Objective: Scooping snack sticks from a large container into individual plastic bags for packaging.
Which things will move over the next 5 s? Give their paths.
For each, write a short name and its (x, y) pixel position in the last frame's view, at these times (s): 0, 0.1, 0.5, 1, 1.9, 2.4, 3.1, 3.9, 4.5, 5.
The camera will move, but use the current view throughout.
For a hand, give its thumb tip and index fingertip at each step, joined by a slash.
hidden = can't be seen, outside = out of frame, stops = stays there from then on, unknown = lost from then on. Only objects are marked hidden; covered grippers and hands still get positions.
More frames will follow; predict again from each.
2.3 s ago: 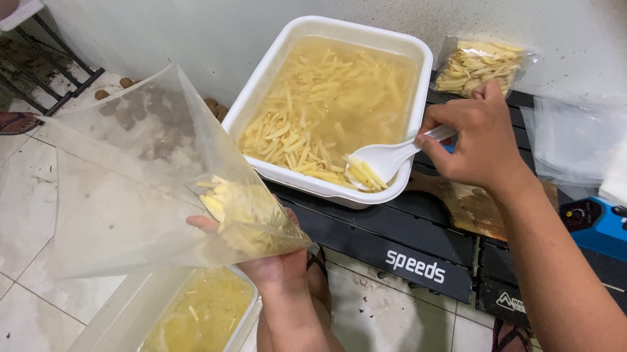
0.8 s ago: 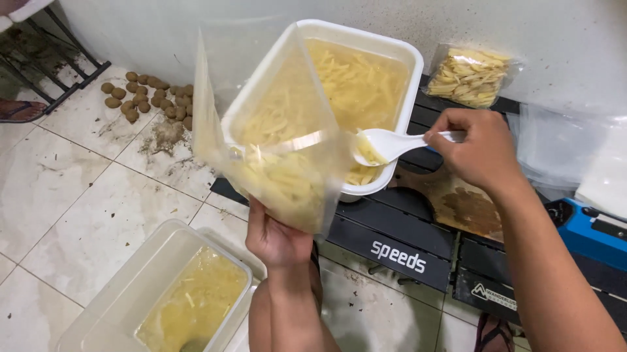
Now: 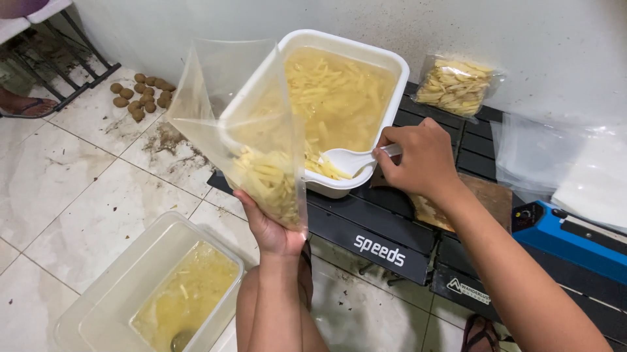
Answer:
clear plastic bag of potato sticks: (253, 142) (250, 142) (282, 144) (284, 138) (461, 206) (481, 234) (482, 236) (477, 236) (482, 234) (477, 231)
white plastic rice spoon: (361, 159) (356, 159) (364, 161) (392, 148) (619, 220) (621, 260) (594, 278) (594, 297) (602, 301) (600, 295)
left hand: (233, 189)/(256, 159) (232, 192)/(255, 160) (247, 192)/(262, 160) (259, 184)/(258, 160) (422, 220)/(400, 186) (446, 238)/(427, 208) (445, 241)/(427, 206) (433, 235)/(415, 204) (449, 246)/(424, 206) (444, 241)/(424, 205)
right hand: (379, 152)/(384, 155) (376, 152)/(382, 154) (374, 155)/(380, 156) (415, 145)/(413, 149) outside outside outside outside/(617, 304) outside/(618, 310) outside

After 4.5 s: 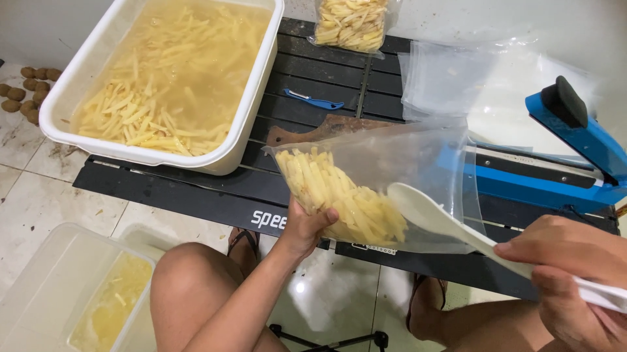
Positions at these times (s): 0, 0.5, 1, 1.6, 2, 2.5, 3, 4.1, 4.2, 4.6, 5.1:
clear plastic bag of potato sticks: (377, 188) (373, 185) (376, 189) (379, 202) (378, 204) (380, 187) (385, 188) (53, 67) (40, 59) (32, 62) (45, 52)
white plastic rice spoon: (480, 242) (486, 233) (489, 222) (479, 240) (480, 240) (484, 215) (487, 212) (199, 60) (178, 55) (164, 61) (175, 65)
left hand: (335, 210)/(322, 167) (332, 205)/(322, 166) (333, 215)/(328, 172) (339, 217)/(327, 170) (341, 221)/(328, 175) (327, 219)/(324, 169) (333, 228)/(336, 179) (37, 112)/outside (17, 100)/outside outside (19, 80)/outside
right hand: (530, 261)/(498, 248) (578, 232)/(528, 230) (585, 248)/(537, 227) (579, 263)/(526, 241) (567, 261)/(519, 237) (582, 228)/(541, 215) (588, 218)/(545, 208) (247, 31)/(234, 48) (225, 27)/(212, 43) (204, 34)/(199, 51) (217, 47)/(209, 60)

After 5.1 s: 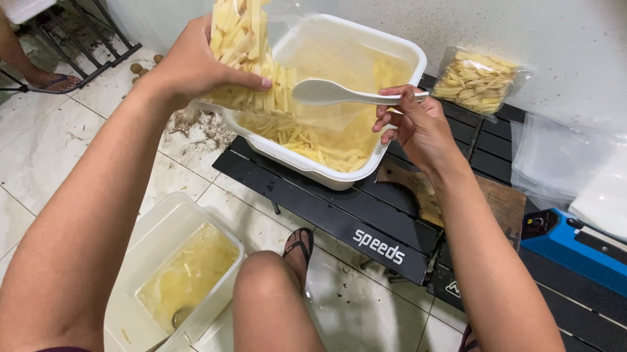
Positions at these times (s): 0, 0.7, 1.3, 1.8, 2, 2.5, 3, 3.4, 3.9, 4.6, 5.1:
clear plastic bag of potato sticks: (286, 70) (289, 65) (294, 58) (294, 59) (273, 65) (337, 128) (380, 180) (384, 183) (383, 182) (389, 186) (338, 143)
white plastic rice spoon: (358, 96) (359, 97) (360, 95) (362, 99) (363, 66) (455, 38) (587, 88) (542, 149) (480, 143) (460, 149) (523, 49)
left hand: (270, 87)/(252, 45) (276, 82)/(255, 24) (280, 76)/(267, 18) (278, 83)/(268, 37) (265, 91)/(246, 60) (325, 181)/(302, 146) (357, 225)/(341, 180) (367, 233)/(322, 195) (357, 225)/(330, 183) (356, 221)/(337, 176) (307, 212)/(314, 186)
right hand: (405, 91)/(380, 97) (408, 92)/(384, 98) (412, 96)/(386, 100) (414, 95)/(388, 102) (423, 49)/(391, 64) outside/(496, 2) outside (563, 92)/(542, 132) (508, 114)/(487, 130) (498, 127)/(472, 137) (604, 78)/(581, 79)

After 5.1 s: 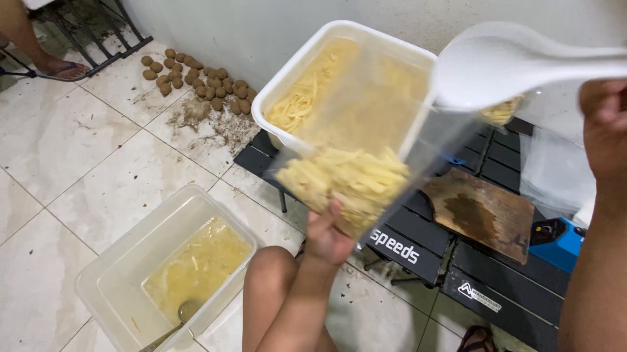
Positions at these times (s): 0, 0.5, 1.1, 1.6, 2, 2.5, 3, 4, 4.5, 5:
clear plastic bag of potato sticks: (367, 142) (236, 142) (141, 183) (168, 164) (157, 177) (162, 178) (167, 176) (175, 166) (180, 163) (181, 161)
white plastic rice spoon: (549, 64) (418, 87) (395, 72) (378, 112) (400, 101) (378, 134) (374, 107) (395, 125) (387, 131) (368, 126)
left hand: (335, 205)/(340, 181) (224, 205)/(249, 159) (180, 209)/(217, 161) (187, 196)/(224, 156) (183, 207)/(231, 175) (193, 203)/(248, 172) (195, 201)/(250, 172) (208, 200)/(250, 173) (208, 201)/(246, 171) (208, 199)/(246, 167)
right hand: (624, 93)/(602, 93) (420, 83)/(421, 83) (403, 86)/(408, 77) (396, 110)/(399, 115) (433, 96)/(434, 105) (414, 124)/(402, 129) (401, 114)/(397, 114) (419, 113)/(412, 117) (415, 119)/(420, 131) (392, 124)/(385, 130)

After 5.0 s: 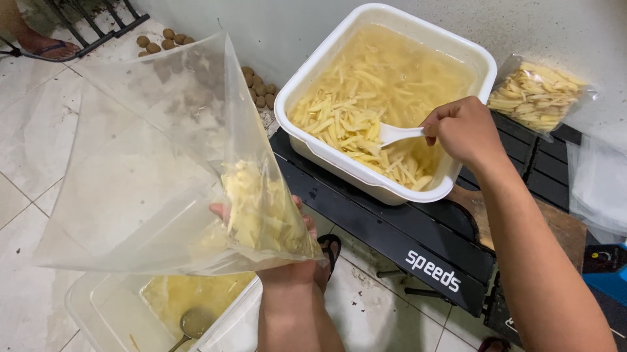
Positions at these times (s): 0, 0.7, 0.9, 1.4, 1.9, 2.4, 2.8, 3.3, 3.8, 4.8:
clear plastic bag of potato sticks: (181, 174) (185, 171) (190, 171) (189, 172) (191, 170) (200, 167) (209, 166) (207, 165) (211, 164) (212, 162)
white plastic rice spoon: (404, 133) (443, 142) (439, 147) (430, 158) (446, 160) (440, 169) (431, 168) (435, 165) (431, 164) (419, 157)
left hand: (214, 219)/(259, 181) (217, 217)/(271, 189) (219, 215)/(270, 187) (218, 218)/(270, 189) (222, 217)/(274, 190) (225, 211)/(277, 186) (229, 209)/(278, 189) (230, 210)/(280, 193) (231, 211)/(275, 187) (233, 208)/(279, 187)
right hand: (434, 132)/(424, 139) (478, 138)/(467, 142) (470, 138)/(459, 138) (458, 151)/(451, 159) (478, 156)/(466, 155) (477, 162)/(460, 162) (464, 164)/(452, 162) (469, 164)/(459, 161) (465, 159)/(455, 155) (447, 154)/(438, 153)

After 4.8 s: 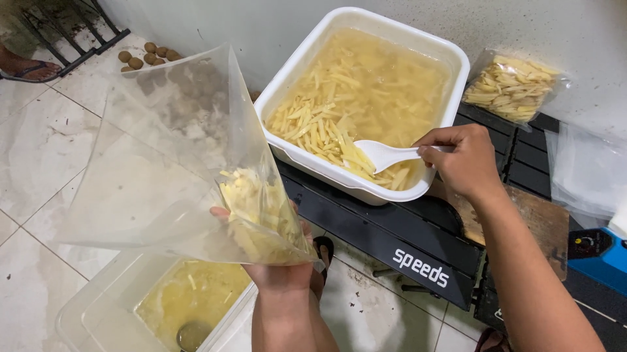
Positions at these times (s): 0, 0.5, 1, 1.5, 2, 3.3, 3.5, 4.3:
clear plastic bag of potato sticks: (188, 174) (188, 173) (189, 171) (190, 171) (192, 173) (262, 157) (304, 160) (295, 164)
white plastic rice spoon: (398, 154) (411, 153) (400, 162) (400, 165) (392, 157) (456, 135) (470, 149) (416, 166)
left hand: (214, 219)/(258, 194) (216, 219)/(257, 195) (218, 215)/(261, 193) (223, 214)/(262, 190) (229, 213)/(264, 187) (258, 198)/(279, 169) (279, 196)/(299, 165) (269, 187)/(294, 159)
right hand: (425, 150)/(416, 149) (440, 144)/(432, 144) (438, 154)/(424, 154) (439, 160)/(423, 159) (425, 155)/(414, 156) (496, 136)/(490, 136) (506, 146)/(499, 147) (447, 163)/(436, 164)

